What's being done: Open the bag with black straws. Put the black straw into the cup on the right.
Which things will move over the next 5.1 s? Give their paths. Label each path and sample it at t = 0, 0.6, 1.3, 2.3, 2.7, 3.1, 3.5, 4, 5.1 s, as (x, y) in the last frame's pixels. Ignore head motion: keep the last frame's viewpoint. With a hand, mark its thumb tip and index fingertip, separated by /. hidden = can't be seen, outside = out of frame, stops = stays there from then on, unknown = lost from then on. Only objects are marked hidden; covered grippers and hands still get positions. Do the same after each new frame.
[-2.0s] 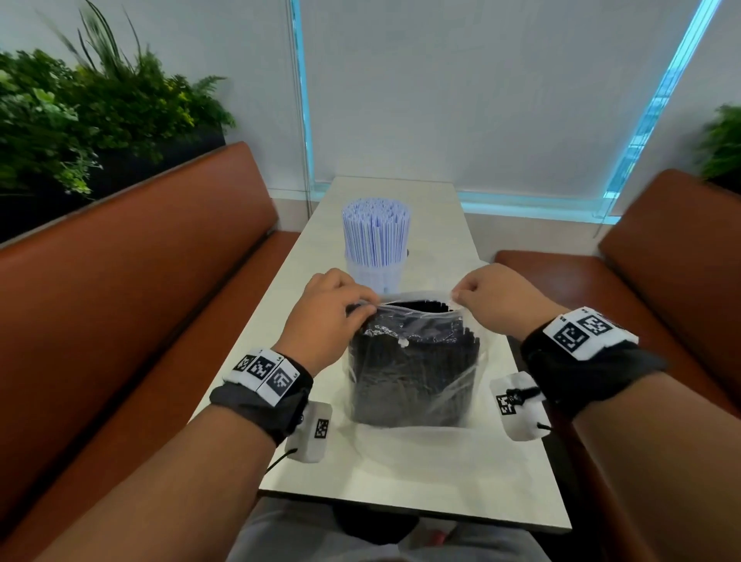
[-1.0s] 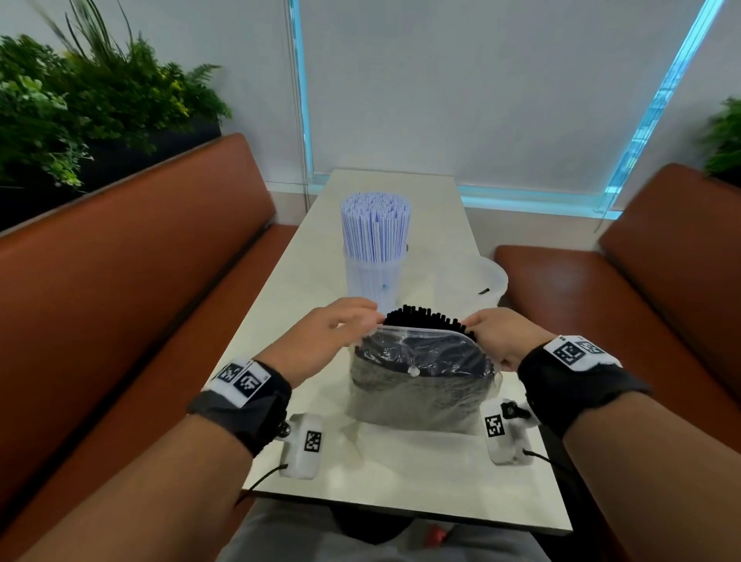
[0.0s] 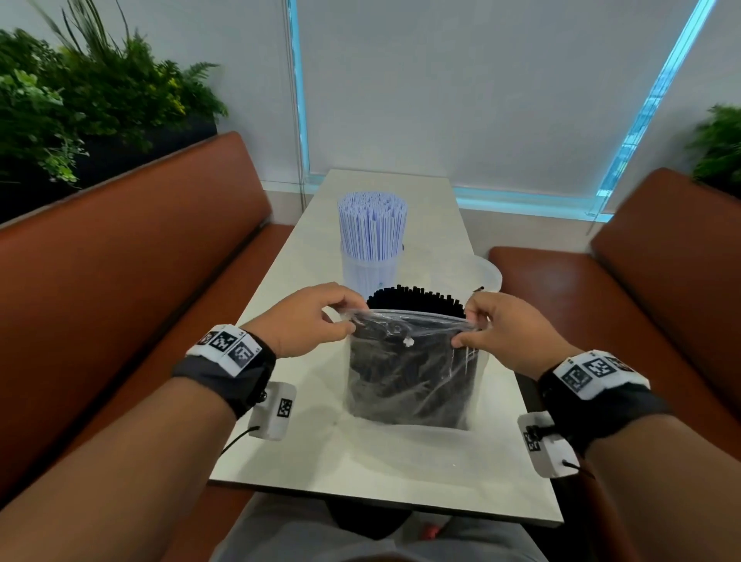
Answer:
clear plastic bag of black straws: (412, 363) (408, 362) (414, 365) (425, 407) (427, 411) (423, 412) (424, 413) (421, 402) (417, 393)
left hand: (354, 327)/(366, 314) (393, 363)/(378, 340) (383, 386)/(374, 379) (392, 410)/(380, 421) (416, 376)/(414, 356) (413, 385)/(405, 364) (408, 381)/(403, 368) (398, 349)/(402, 344) (383, 312)/(384, 303)
right hand: (451, 344)/(479, 328) (422, 365)/(453, 351) (435, 392)/(453, 386) (423, 370)/(421, 366) (427, 375)/(425, 362) (425, 371)/(417, 347) (419, 363)/(413, 364) (418, 342)/(413, 361) (436, 268)/(412, 282)

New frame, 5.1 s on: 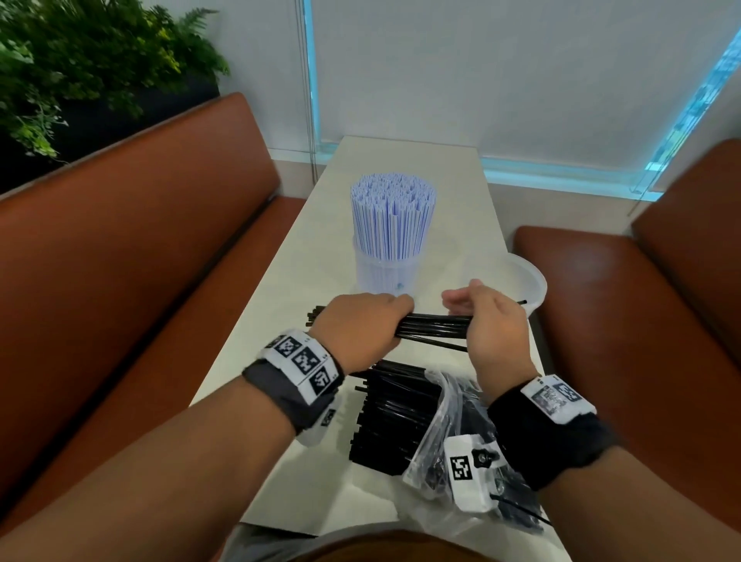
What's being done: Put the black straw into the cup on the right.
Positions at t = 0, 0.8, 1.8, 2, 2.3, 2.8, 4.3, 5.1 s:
translucent plastic cup: (509, 287) (509, 287) (473, 293) (446, 300) (432, 317) (416, 309) stops
bunch of black straws: (396, 324) (423, 212) (396, 179) (430, 203) (436, 276) (449, 276) stops
bunch of black straws: hidden hidden hidden hidden hidden hidden (334, 341) (396, 337)
left hand: (402, 331)/(404, 319) (438, 211)/(432, 210) (383, 152)/(381, 157) (428, 178)/(426, 182) (456, 271)/(443, 255) (412, 277)/(413, 277) (323, 339)/(317, 341) (438, 335)/(432, 320)
right hand: (470, 281)/(440, 298) (466, 260)/(433, 272) (462, 313)/(466, 323) (441, 326)/(441, 330) (434, 326)/(434, 324) (426, 343)/(450, 357) (442, 315)/(443, 340) (472, 266)/(455, 296)

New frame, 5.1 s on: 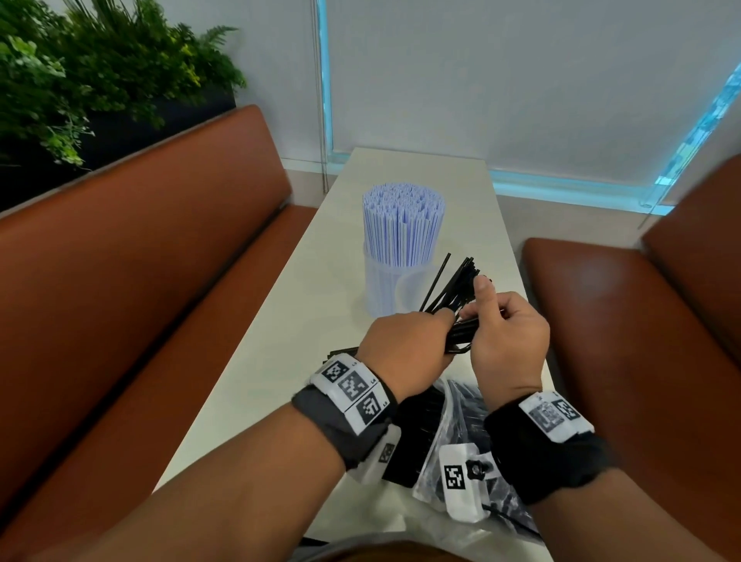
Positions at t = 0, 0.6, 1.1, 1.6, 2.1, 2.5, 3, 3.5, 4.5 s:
clear plastic bag of black straws: (449, 438) (449, 438) (449, 438) (449, 438) (449, 438) (449, 438) (449, 438) (451, 454) (449, 437)
translucent plastic cup: (423, 304) (423, 304) (423, 304) (423, 304) (434, 320) stops
bunch of black straws: (408, 344) (410, 256) (413, 255) (413, 269) (417, 253) (441, 280) hidden hidden hidden
left hand: (449, 344)/(443, 329) (430, 233)/(420, 235) (444, 249)/(440, 254) (423, 222)/(418, 227) (432, 213)/(426, 225) (455, 271)/(441, 272) (431, 263)/(416, 255) (441, 419)/(434, 386) (372, 366)/(382, 361)
right hand: (484, 276)/(467, 305) (484, 282)/(440, 296) (410, 336)/(419, 335) (421, 333)/(437, 336) (429, 330)/(443, 339) (430, 332)/(441, 338) (441, 332)/(434, 321) (447, 383)/(462, 392) (456, 364)/(445, 370)

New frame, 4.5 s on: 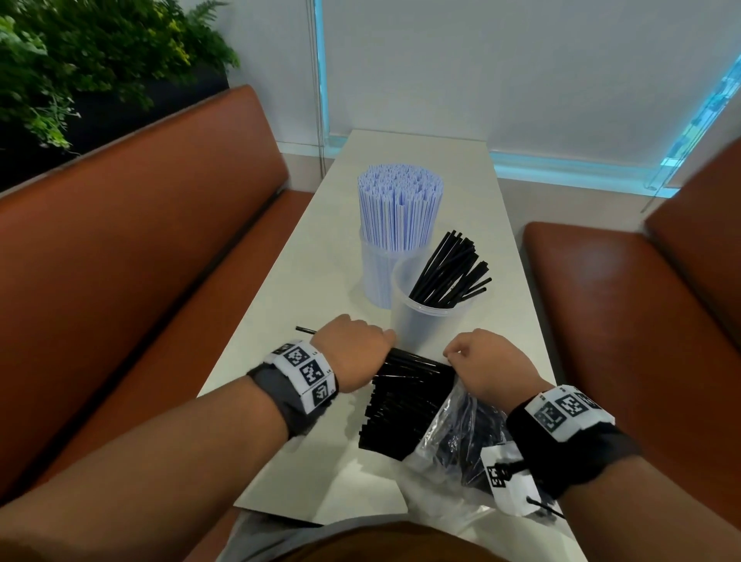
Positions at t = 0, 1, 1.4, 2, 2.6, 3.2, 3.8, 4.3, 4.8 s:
clear plastic bag of black straws: (446, 423) (444, 423) (444, 423) (444, 423) (444, 423) (444, 423) (444, 423) (451, 441) (446, 434)
bunch of black straws: (380, 352) (406, 322) (395, 221) (411, 226) (389, 168) (439, 268) hidden hidden hidden
left hand: (369, 352)/(379, 347) (424, 326)/(423, 321) (425, 208)/(414, 203) (442, 231)/(431, 224) (402, 143)/(401, 144) (456, 264)/(433, 248) (417, 310)/(396, 311) (442, 406)/(435, 382) (406, 372)/(409, 363)
right hand: (453, 350)/(442, 356) (491, 272)/(462, 290) (492, 276)/(444, 291) (404, 318)/(416, 314) (423, 315)/(427, 302) (426, 312)/(434, 322) (421, 360)/(459, 368) (447, 364)/(457, 371) (447, 355)/(444, 356)

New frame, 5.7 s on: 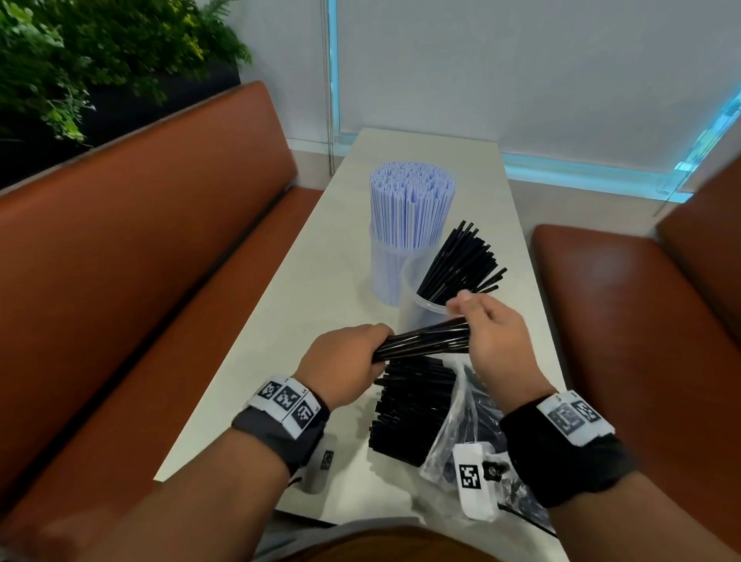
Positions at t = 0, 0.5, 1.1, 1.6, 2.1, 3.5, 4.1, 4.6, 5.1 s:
clear plastic bag of black straws: (452, 423) (452, 423) (452, 423) (452, 423) (452, 423) (450, 427) (464, 436) (457, 424) (455, 421)
translucent plastic cup: (432, 306) (432, 306) hidden hidden (437, 308) (447, 308) stops
bunch of black straws: (394, 345) (389, 349) (406, 266) (408, 257) (358, 189) hidden hidden hidden hidden
bunch of black straws: hidden hidden hidden hidden hidden hidden (430, 382) (368, 354) (405, 338)
left hand: (381, 358)/(389, 345) (426, 352)/(429, 328) (423, 245)/(413, 239) (433, 253)/(431, 249) (362, 154)/(357, 156) (418, 356)/(412, 347) (441, 386)/(441, 376) (342, 347)/(348, 344) (404, 350)/(409, 333)
right hand: (469, 292)/(447, 304) (463, 296)/(443, 318) (482, 292)/(433, 304) (406, 335)/(418, 325) (436, 329)/(445, 303) (435, 371)/(472, 381) (458, 363)/(470, 364) (468, 355)/(461, 365) (485, 289)/(454, 298)

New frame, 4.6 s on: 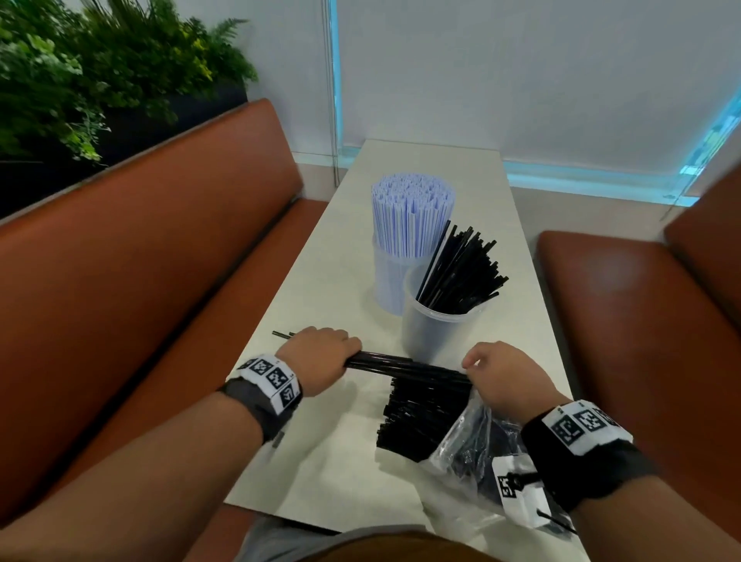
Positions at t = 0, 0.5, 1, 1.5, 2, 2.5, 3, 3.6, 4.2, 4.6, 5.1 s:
clear plastic bag of black straws: (461, 431) (459, 428) (459, 428) (459, 428) (459, 428) (459, 428) (459, 428) (459, 428) (465, 451) (466, 448) (463, 432)
bunch of black straws: (373, 363) (408, 347) (396, 273) (406, 262) (419, 266) (409, 225) (443, 274) hidden hidden hidden hidden
left hand: (346, 356)/(353, 353) (407, 358)/(411, 341) (416, 252)/(405, 241) (425, 246)/(416, 239) (443, 249)/(439, 242) (419, 200)/(416, 199) (450, 277)/(435, 257) (394, 321)/(398, 320) (461, 408)/(456, 376) (458, 387)/(453, 379) (364, 372)/(360, 364)
right hand: (471, 362)/(464, 372) (484, 297)/(455, 307) (492, 303)/(451, 317) (453, 306)/(439, 297) (416, 331)/(432, 339) (439, 323)/(449, 329) (437, 322)/(441, 316) (463, 323)/(462, 320) (472, 366)/(479, 376) (468, 362)/(466, 357) (480, 359)/(464, 357)

